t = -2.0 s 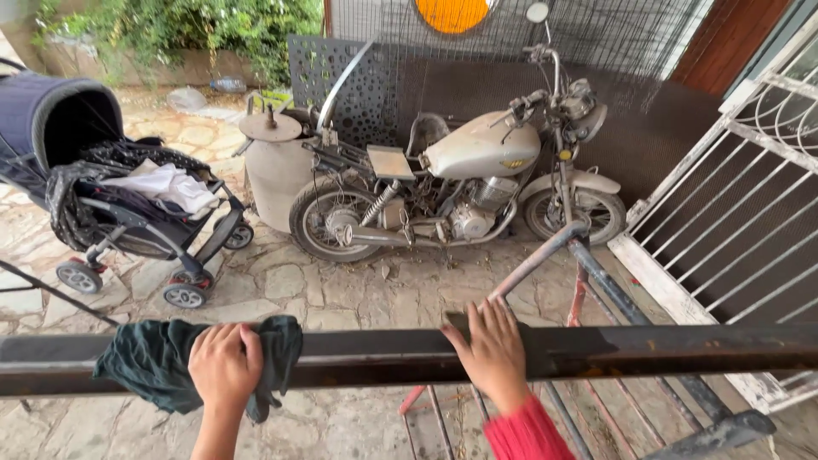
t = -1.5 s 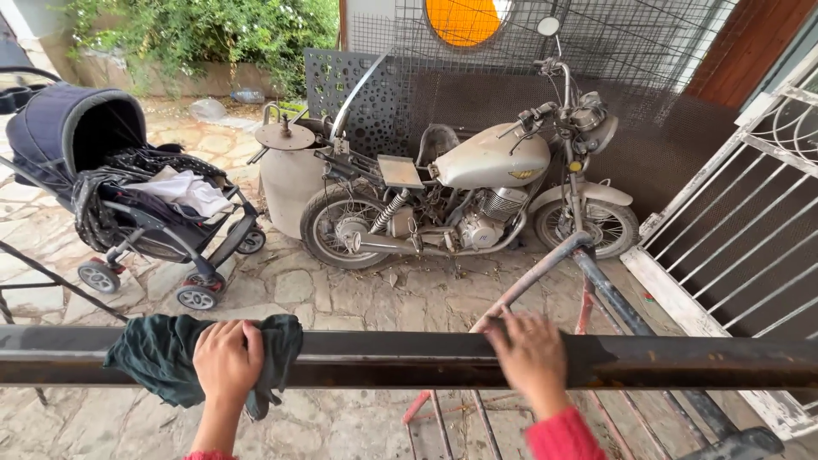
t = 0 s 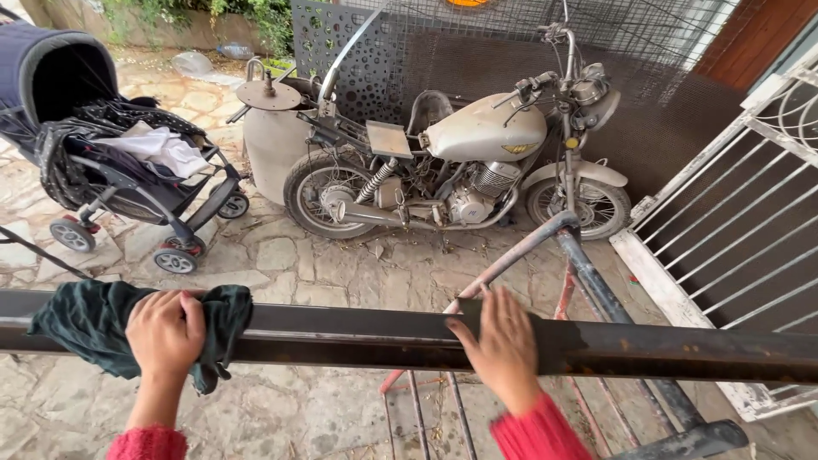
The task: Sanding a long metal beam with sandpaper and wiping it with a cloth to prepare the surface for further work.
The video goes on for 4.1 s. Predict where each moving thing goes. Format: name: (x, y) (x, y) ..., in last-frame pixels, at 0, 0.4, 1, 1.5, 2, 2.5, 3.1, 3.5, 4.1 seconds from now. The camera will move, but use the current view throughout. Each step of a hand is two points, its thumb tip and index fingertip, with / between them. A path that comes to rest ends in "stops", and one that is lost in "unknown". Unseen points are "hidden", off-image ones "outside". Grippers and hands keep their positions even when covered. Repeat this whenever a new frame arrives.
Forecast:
dark green cloth: (134, 328) (135, 327) (122, 324) (120, 324) (117, 325) (117, 327) (118, 323) (121, 322) (113, 322)
dark sandpaper sheet: (511, 335) (499, 330) (504, 326) (442, 319) (336, 312) (310, 324) (343, 315) (365, 318) (466, 332)
left hand: (184, 296)/(204, 300) (184, 294)/(195, 308) (180, 292)/(194, 308) (182, 293)/(194, 303) (179, 293)/(190, 301) (179, 293)/(187, 307) (182, 290)/(194, 297) (183, 293)/(195, 299) (199, 306)/(186, 270)
right hand: (451, 320)/(491, 286) (439, 315)/(482, 280) (453, 281)/(488, 286) (386, 269)/(412, 320) (273, 288)/(327, 285) (238, 309)/(310, 274) (277, 278)/(344, 270) (304, 275)/(358, 293) (429, 316)/(445, 296)

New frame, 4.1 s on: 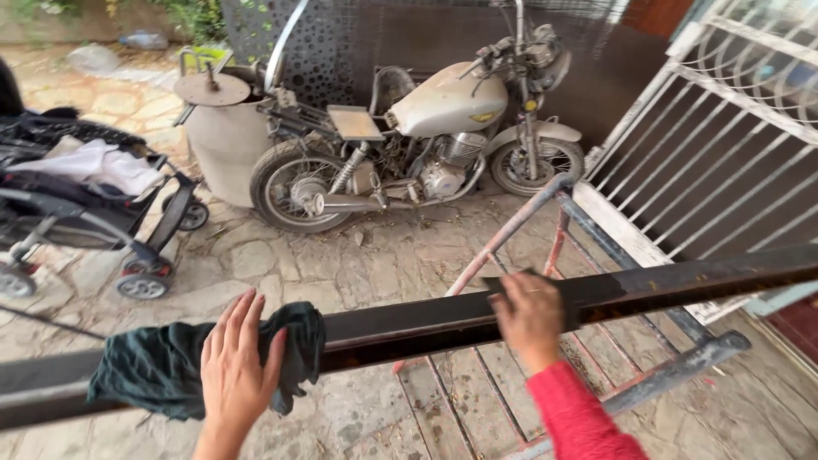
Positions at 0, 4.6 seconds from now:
dark sandpaper sheet: (530, 304) (644, 271)
right hand: (493, 296)/(501, 274) (604, 232)/(636, 246)

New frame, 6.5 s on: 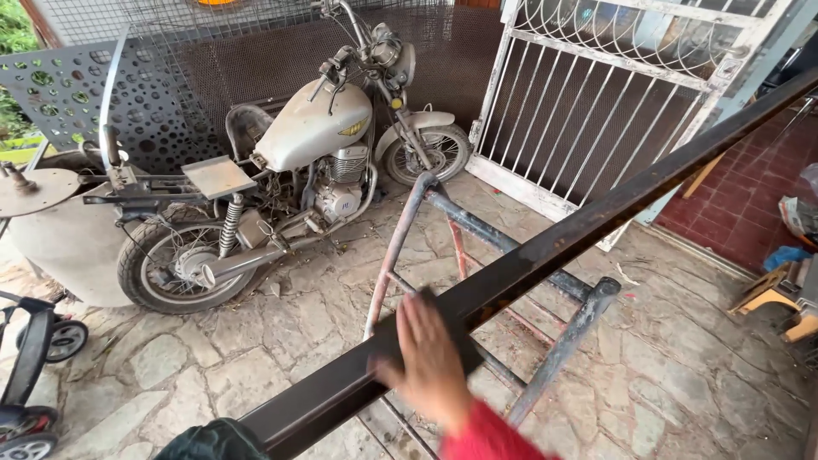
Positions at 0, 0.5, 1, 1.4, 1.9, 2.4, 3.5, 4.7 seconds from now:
dark sandpaper sheet: (428, 340) (479, 328) (502, 302) (469, 330) (473, 321) (480, 317) (456, 313) (390, 371)
right hand: (373, 361)/(401, 301) (443, 344)/(446, 289) (464, 314)/(493, 268) (442, 368)/(455, 297) (448, 355)/(464, 290) (447, 336)/(449, 286) (411, 318)/(445, 271) (328, 393)/(359, 331)

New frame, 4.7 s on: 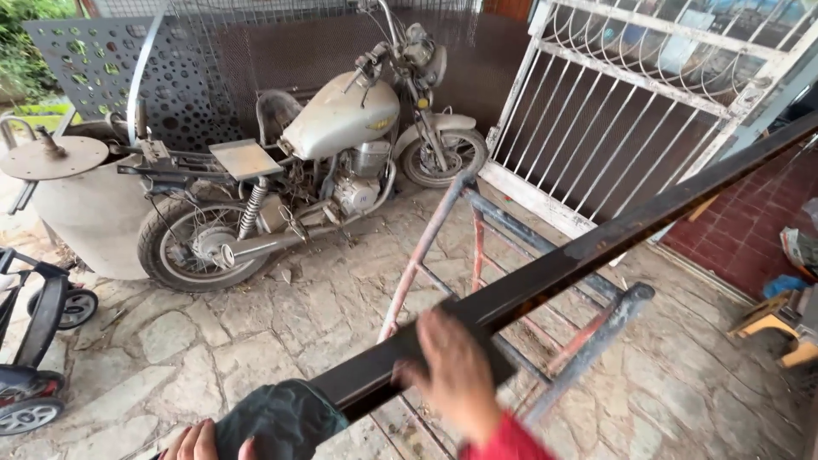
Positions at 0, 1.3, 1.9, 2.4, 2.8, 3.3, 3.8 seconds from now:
dark green cloth: (266, 427) (255, 437) (251, 442) (250, 443) (251, 444) (249, 436) (246, 437)
dark sandpaper sheet: (454, 350) (454, 310) (456, 328) (489, 305) (489, 300) (494, 280) (503, 287)
left hand: (251, 436)/(209, 420) (230, 440)/(202, 425) (230, 442)/(199, 424) (230, 439)/(201, 425) (229, 444)/(201, 428) (219, 442)/(194, 427) (220, 444)/(193, 427)
right hand: (397, 366)/(421, 311) (404, 308)/(427, 270) (406, 336)/(414, 291) (442, 298)/(464, 264) (443, 288)/(454, 264) (444, 268)/(462, 251) (459, 263)/(492, 247)

